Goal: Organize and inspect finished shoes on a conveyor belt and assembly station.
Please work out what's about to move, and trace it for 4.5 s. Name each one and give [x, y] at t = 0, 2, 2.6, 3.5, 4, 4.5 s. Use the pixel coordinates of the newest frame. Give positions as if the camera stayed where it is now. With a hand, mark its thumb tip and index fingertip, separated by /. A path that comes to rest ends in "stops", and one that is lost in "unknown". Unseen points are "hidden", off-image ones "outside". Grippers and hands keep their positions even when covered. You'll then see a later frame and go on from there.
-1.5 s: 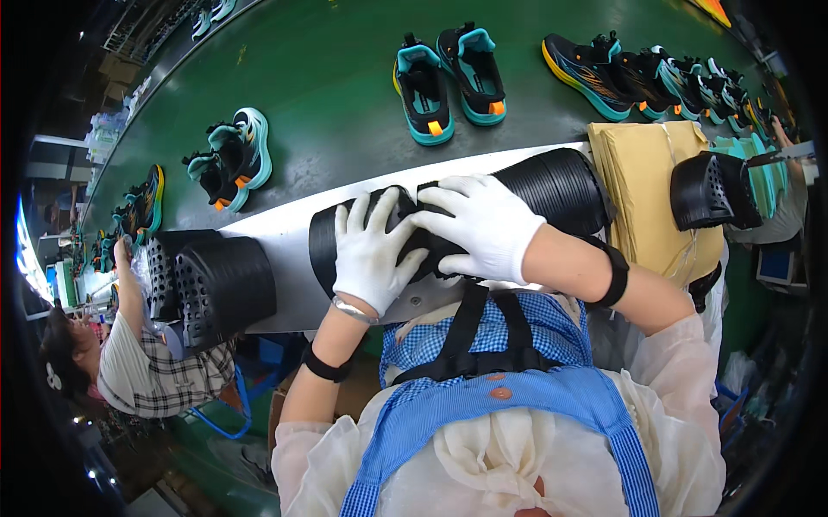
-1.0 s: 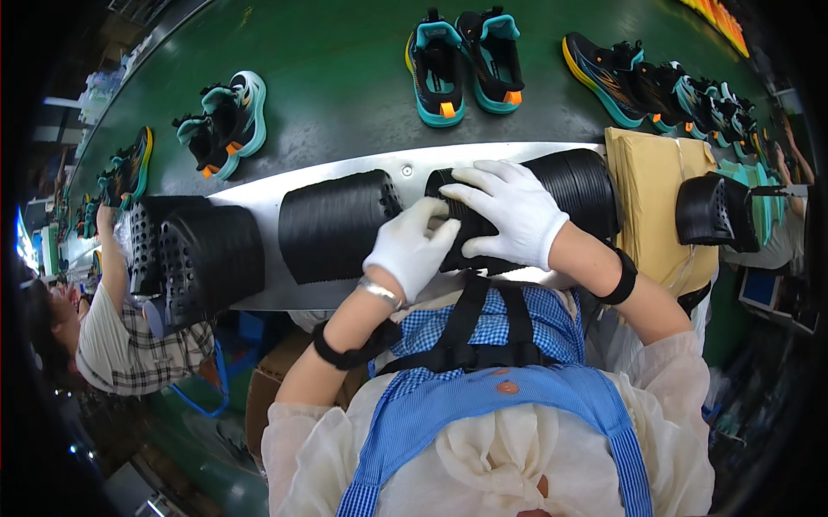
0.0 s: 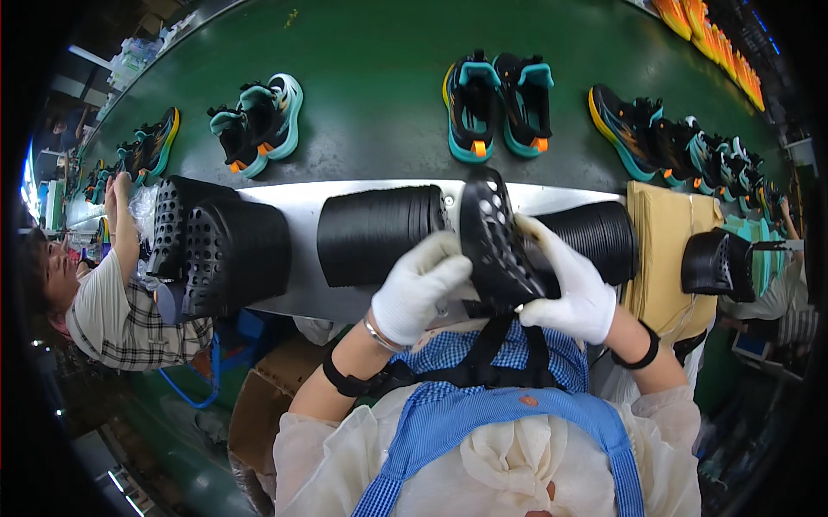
black perforated plastic shoe shaper: [495, 242] [565, 217] [561, 250] [519, 281] [534, 271] [629, 260]
left hand: [464, 262]/[477, 254] [126, 387]/[124, 378] [486, 301]/[473, 305] [521, 292]/[514, 241] [529, 271]/[529, 246] [514, 164]/[502, 133]
right hand: [516, 314]/[522, 221] [562, 266]/[577, 200] [555, 299]/[570, 232] [526, 330]/[536, 270] [544, 322]/[559, 295] [629, 301]/[635, 296]

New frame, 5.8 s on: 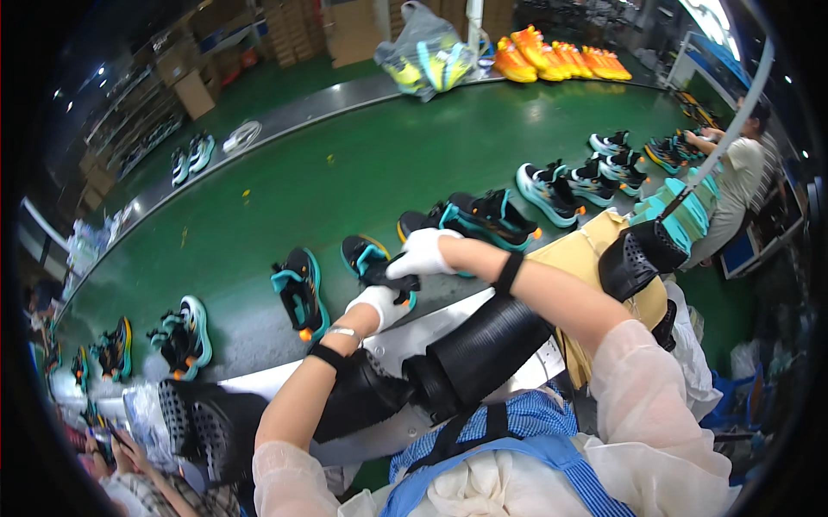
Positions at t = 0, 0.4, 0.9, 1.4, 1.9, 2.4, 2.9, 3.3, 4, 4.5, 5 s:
black perforated plastic shoe shaper: hidden hidden hidden hidden hidden hidden hidden hidden [269, 400] [325, 318] [402, 306]
black sneaker with teal and yellow sole: [373, 265] [374, 266] [351, 272] [352, 263] [342, 272] [337, 267] [315, 287] stops
left hand: [412, 304]/[402, 298] [409, 316]/[403, 303] [387, 334]/[374, 328] [378, 330]/[366, 320] [370, 341]/[370, 322] [348, 326]/[341, 312] [243, 373]/[227, 353] [257, 390]/[244, 378] [266, 382]/[259, 375] [302, 323]/[309, 294] [352, 243]/[381, 246]
right hand: [392, 277]/[416, 270] [370, 271]/[372, 265] [359, 294]/[353, 286] [346, 287]/[339, 280] [339, 298]/[334, 290] [347, 300]/[339, 289] [340, 373]/[323, 356] [334, 420]/[300, 400] [335, 427]/[304, 410] [350, 358]/[353, 319] [421, 325]/[425, 302]

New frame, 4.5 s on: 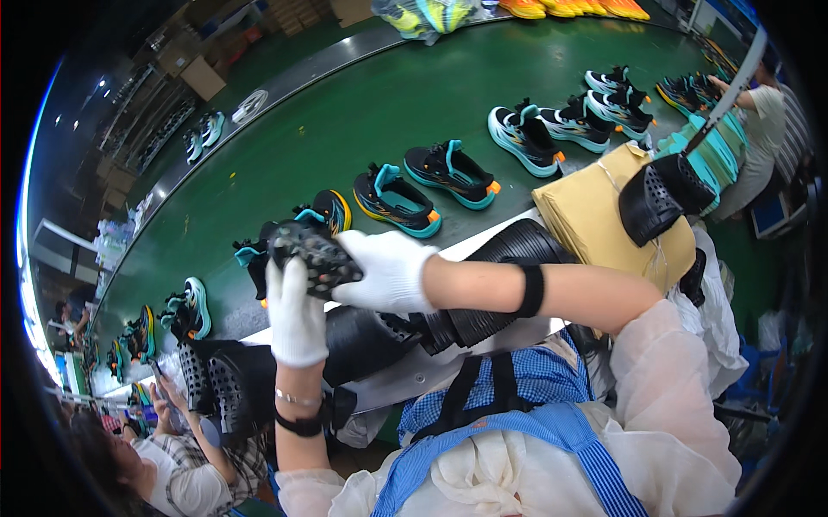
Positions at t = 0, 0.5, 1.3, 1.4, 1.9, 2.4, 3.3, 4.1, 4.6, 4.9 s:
black perforated plastic shoe shaper: [314, 257] [395, 242] hidden hidden hidden hidden hidden hidden hidden hidden
black perforated plastic shoe shaper: hidden hidden hidden hidden hidden hidden hidden [425, 305] [429, 280] [406, 287]
black sneaker with teal and yellow sole: [396, 202] [396, 202] [369, 205] [370, 204] [371, 207] [367, 208] [322, 244] stops
left hand: [290, 263]/[299, 236] [342, 183]/[374, 184] [406, 255]/[403, 222] [408, 255]/[405, 224] [422, 248]/[412, 241] [403, 245]/[394, 241] [435, 299]/[437, 304] [395, 301]/[403, 298] [401, 281]/[409, 271] [407, 284]/[408, 263]
right hand: [338, 296]/[347, 258] [408, 259]/[421, 238] [395, 201]/[402, 193] [388, 206]/[395, 197] [388, 206]/[390, 202] [369, 207]/[376, 203] [459, 312]/[446, 296] [465, 303]/[451, 294] [450, 313]/[435, 250] [433, 325]/[420, 276]

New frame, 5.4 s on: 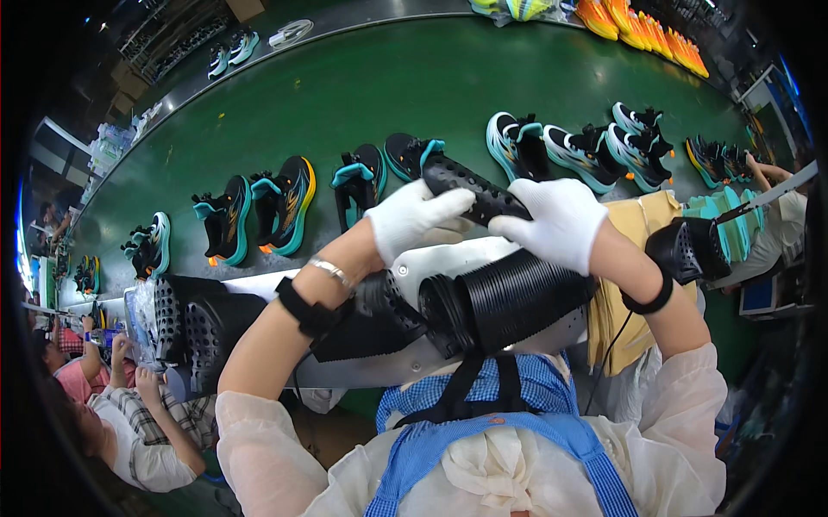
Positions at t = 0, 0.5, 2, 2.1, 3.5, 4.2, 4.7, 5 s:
black and white sneaker with mint sole: [517, 146] [517, 146] [517, 146] [517, 146] [517, 146] [476, 157] [472, 161] [464, 161]
left hand: [468, 201]/[472, 208] [452, 226]/[456, 205] [314, 291]/[315, 295] [318, 295]/[322, 299] [470, 148]/[472, 166] [507, 201]/[498, 195] [509, 213]/[498, 205] [500, 213]/[493, 201]
right hand: [496, 227]/[524, 215] [441, 177]/[452, 175] [373, 309]/[352, 290] [370, 317]/[348, 298] [509, 246]/[522, 238] [498, 165]/[503, 162] [481, 171]/[490, 170] [476, 166]/[479, 164]

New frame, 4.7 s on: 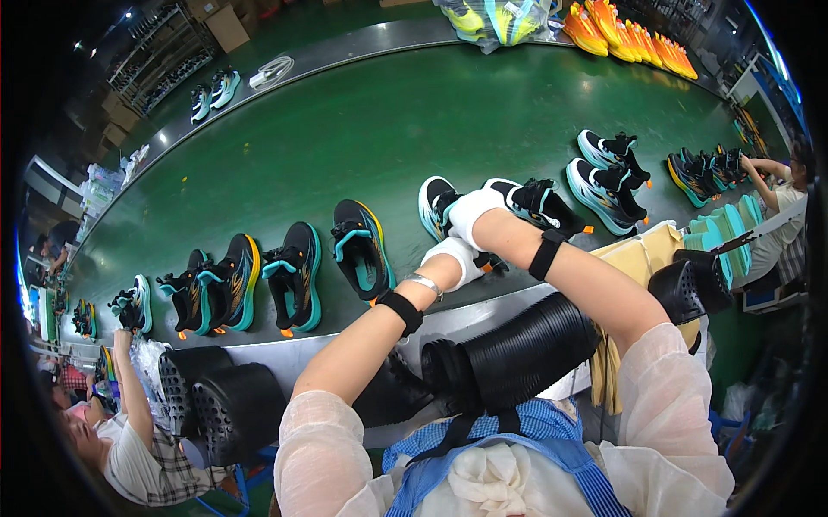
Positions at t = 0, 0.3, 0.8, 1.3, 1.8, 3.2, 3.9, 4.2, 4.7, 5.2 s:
black perforated plastic shoe shaper: hidden hidden hidden hidden hidden [425, 257] [480, 257] [288, 391] [320, 378] hidden
black and white sneaker with mint sole: [445, 216] [437, 215] [429, 222] [441, 232] [434, 237] [425, 226] [401, 255] [391, 272] stops
black and white sneaker with mint sole: [540, 207] [540, 207] [523, 211] [490, 230] [491, 238] [456, 247] stops
black insole: hidden hidden hidden hidden hidden hidden [404, 244] [404, 244] [400, 243] [428, 243]
left hand: [487, 269]/[476, 258] [479, 268]/[471, 252] [453, 248]/[442, 248] [455, 280]/[449, 268] [438, 277]/[439, 260] [434, 290]/[422, 279] [424, 310]/[408, 267] [307, 405]/[301, 377] [323, 388]/[327, 381] [334, 350]/[318, 325]
right hand: [455, 228]/[464, 223] [449, 223]/[453, 218] [552, 223]/[555, 214] [504, 268]/[508, 259] [507, 262]/[512, 250] [445, 254]/[450, 249] [522, 264]/[519, 243] [408, 378]/[387, 347] [418, 288]/[418, 273] [445, 289]/[436, 275]

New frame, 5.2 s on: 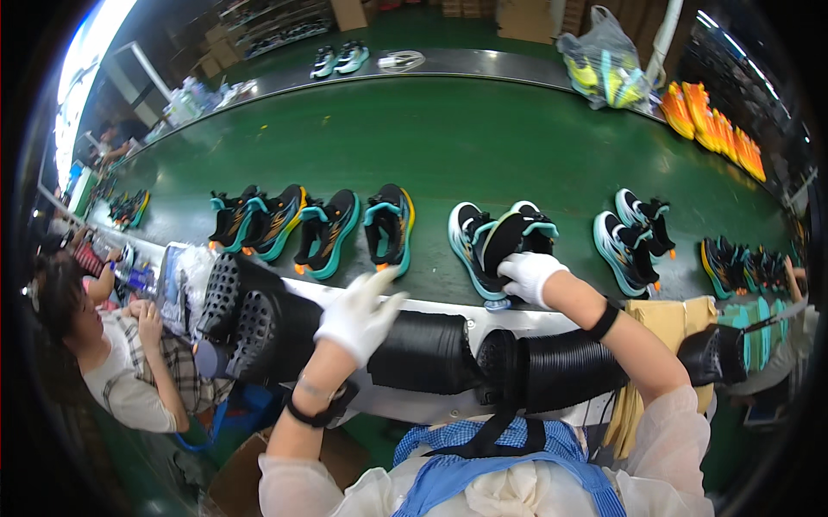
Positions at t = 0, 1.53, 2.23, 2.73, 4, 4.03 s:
black and white sneaker with mint sole: [476, 248] [440, 225] [389, 243] [391, 244] [445, 207] [439, 211]
black insole: [503, 242] [452, 191] [390, 221] [414, 207] [438, 200] [426, 204]
left hand: [398, 299]/[390, 274] [427, 192]/[415, 196] [389, 221]/[392, 218] [387, 221]/[388, 221] [417, 153]/[430, 152] [409, 155]/[423, 154]
right hand: [504, 287]/[499, 275] [487, 200]/[492, 197] [398, 224]/[397, 213] [403, 233]/[402, 231] [496, 214]/[501, 194] [494, 223]/[498, 201]

